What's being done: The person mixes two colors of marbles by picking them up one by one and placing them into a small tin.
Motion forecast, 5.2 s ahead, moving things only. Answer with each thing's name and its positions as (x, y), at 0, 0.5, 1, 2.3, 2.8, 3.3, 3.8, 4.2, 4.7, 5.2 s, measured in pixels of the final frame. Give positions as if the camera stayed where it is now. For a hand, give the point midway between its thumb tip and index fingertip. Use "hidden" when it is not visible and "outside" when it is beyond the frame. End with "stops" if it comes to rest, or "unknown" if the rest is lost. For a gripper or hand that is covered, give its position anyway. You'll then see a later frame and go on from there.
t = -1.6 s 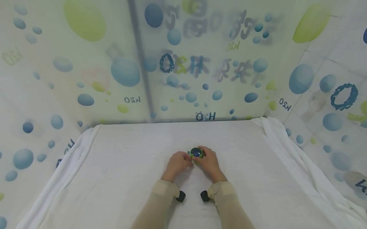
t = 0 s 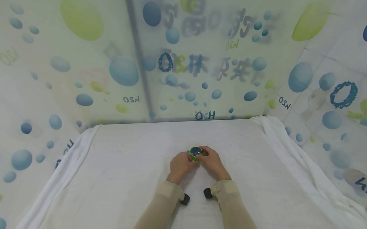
left hand: (192, 164) (190, 163) (188, 163) (183, 154) (185, 148) (186, 145) (185, 145) (184, 148) (184, 152) (184, 154)

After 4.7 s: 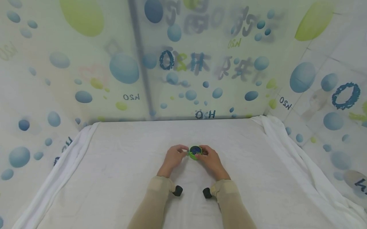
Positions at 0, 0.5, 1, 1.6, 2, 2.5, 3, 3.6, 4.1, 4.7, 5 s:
left hand: (184, 151) (184, 153) (184, 154) (184, 155) (183, 153) (183, 148) (185, 143) (187, 142) (189, 143) (186, 144) (185, 146)

